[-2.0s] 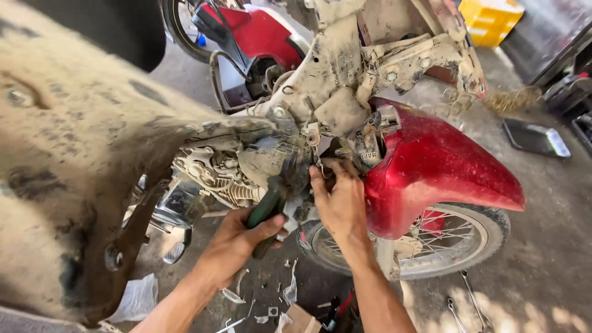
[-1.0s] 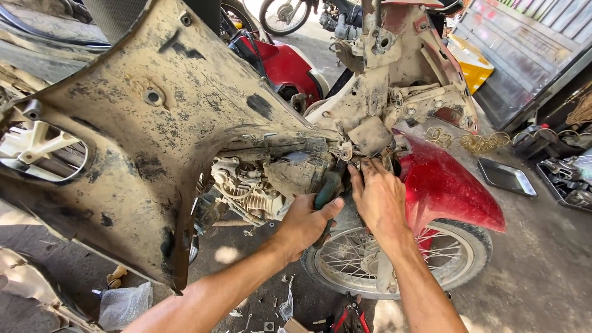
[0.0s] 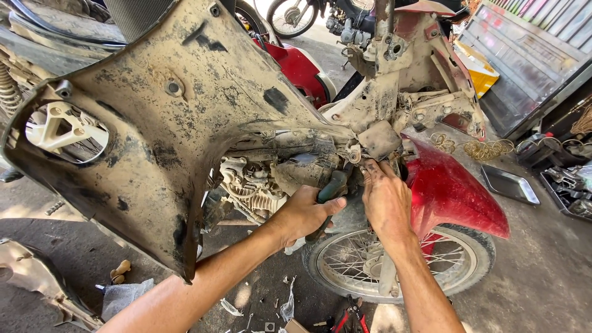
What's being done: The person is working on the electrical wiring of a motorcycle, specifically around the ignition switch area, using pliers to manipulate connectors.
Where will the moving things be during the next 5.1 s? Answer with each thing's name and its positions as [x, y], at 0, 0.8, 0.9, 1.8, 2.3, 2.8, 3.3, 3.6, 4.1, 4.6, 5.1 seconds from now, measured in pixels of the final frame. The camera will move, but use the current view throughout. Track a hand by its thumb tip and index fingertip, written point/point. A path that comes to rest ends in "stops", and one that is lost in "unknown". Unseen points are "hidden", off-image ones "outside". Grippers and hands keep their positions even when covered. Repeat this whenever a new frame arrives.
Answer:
green-handled pliers: [335, 188] [336, 185] [335, 185] [332, 194] [340, 188] [341, 188] [340, 232] [328, 221] [337, 207] stops
left hand: [342, 200]/[335, 213] [339, 205]/[328, 217] [341, 201]/[329, 215] [341, 212]/[337, 217] [351, 199]/[343, 210] [350, 204]/[343, 207] [348, 248]/[346, 240] [339, 237]/[335, 230] [346, 221]/[341, 213] [345, 220]/[341, 215] [340, 219]/[338, 215]
right hand: [368, 179]/[362, 160] [371, 182]/[358, 162] [370, 179]/[360, 162] [361, 170]/[365, 170] [362, 172]/[360, 169] [362, 169]/[359, 168] [367, 170]/[364, 171] [365, 172]/[370, 166] [367, 173]/[375, 171] [365, 178]/[368, 175] [362, 184]/[364, 179]

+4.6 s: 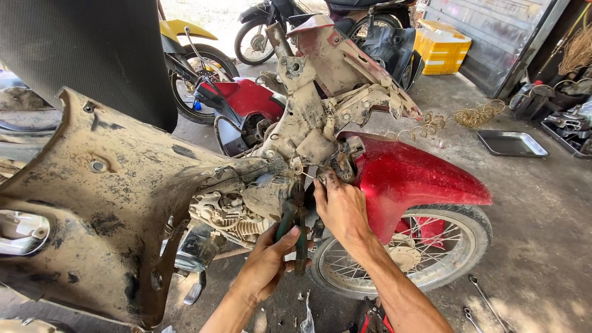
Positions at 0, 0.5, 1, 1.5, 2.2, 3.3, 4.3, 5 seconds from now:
green-handled pliers: [294, 216] [293, 215] [290, 214] [290, 226] outside hidden hidden hidden
thin white zip tie: [310, 177] [309, 178] [308, 181] [380, 266] hidden hidden hidden hidden
left hand: [299, 229]/[302, 224] [295, 229]/[299, 225] [293, 228]/[298, 220] [292, 248]/[296, 235] outside [285, 178]/[286, 179] [290, 165]/[287, 169] [291, 168]/[290, 173]
right hand: [317, 183]/[323, 179] [317, 190]/[319, 184] [318, 196]/[320, 192] [402, 283]/[397, 265] [334, 294]/[333, 275] [300, 178]/[300, 177] [302, 173]/[303, 173] [288, 176]/[304, 175]

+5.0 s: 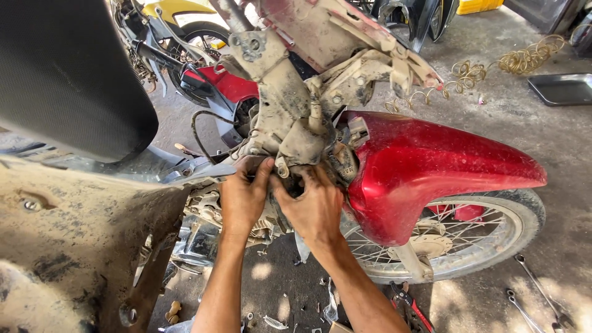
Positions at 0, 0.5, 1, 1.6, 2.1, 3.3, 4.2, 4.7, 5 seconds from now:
left hand: [275, 165]/[276, 170] [279, 179]/[280, 172] [281, 179]/[284, 172] [277, 172]/[275, 190] [266, 174]/[265, 168] [269, 176]/[269, 170] [264, 172]/[266, 175] stops
right hand: [273, 176]/[294, 170] [299, 178]/[300, 171] [295, 178]/[302, 179] [291, 172]/[301, 182] [298, 174]/[304, 178] [284, 192]/[297, 181] [297, 187]/[307, 178] [289, 201]/[322, 166] [291, 180]/[299, 182]

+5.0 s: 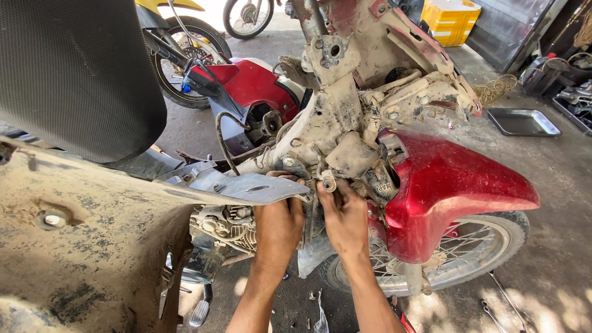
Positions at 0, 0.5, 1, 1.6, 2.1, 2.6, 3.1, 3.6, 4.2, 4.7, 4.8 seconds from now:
left hand: [301, 185]/[302, 186] [301, 175]/[300, 182] [300, 178]/[300, 185] [300, 179]/[299, 187] [301, 178]/[301, 186] [300, 178]/[300, 187] [300, 177]/[302, 184] [301, 179]/[302, 181] [324, 197]/[322, 198] [323, 193]/[322, 200] [323, 192]/[322, 199]
right hand: [322, 193]/[326, 194] [325, 181]/[316, 194] [338, 174]/[320, 191] [326, 177]/[318, 193] [337, 176]/[322, 192] [329, 193]/[337, 183] [330, 186]/[328, 193] [335, 180]/[329, 189] [333, 190]/[330, 185] [331, 188]/[325, 185] [331, 188]/[324, 186]

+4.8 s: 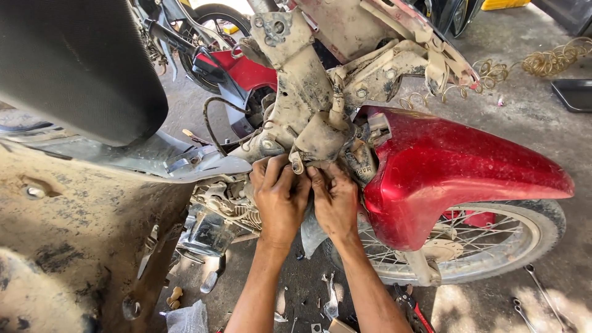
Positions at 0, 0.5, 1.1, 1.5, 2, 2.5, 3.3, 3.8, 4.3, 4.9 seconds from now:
left hand: [301, 173]/[299, 180] [294, 176]/[296, 174] [303, 176]/[300, 182] [302, 173]/[299, 171] [299, 176]/[298, 167] [300, 177]/[301, 178] [298, 169]/[290, 164] [266, 178]/[267, 172] [297, 176]/[295, 167] [290, 162]/[298, 166]

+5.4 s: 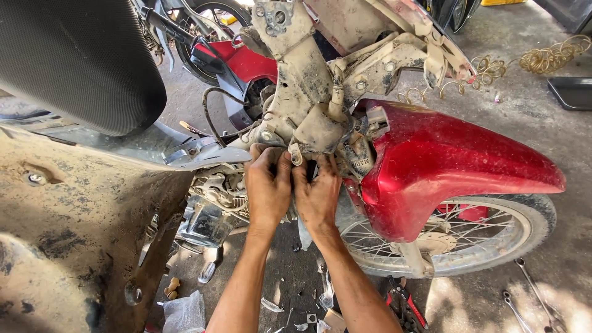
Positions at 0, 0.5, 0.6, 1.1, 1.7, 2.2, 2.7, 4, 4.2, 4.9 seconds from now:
green-handled pliers: [244, 309] [244, 309] [244, 309] [244, 309] [244, 309] [244, 309] [244, 309] [244, 309] [244, 309] [230, 320]
left hand: [285, 153]/[290, 157] [288, 155]/[292, 159] [292, 160]/[296, 160] [292, 161]/[291, 163] [284, 156]/[285, 159] [288, 161]/[292, 163] [295, 162]/[296, 161] [256, 283]/[253, 268] outside [251, 327]/[234, 310]
right hand: [301, 159]/[302, 153] [300, 163]/[304, 159] [303, 161]/[310, 158] [306, 161]/[309, 153] [305, 164]/[320, 153] [298, 162]/[298, 158] [309, 165]/[305, 160] unknown

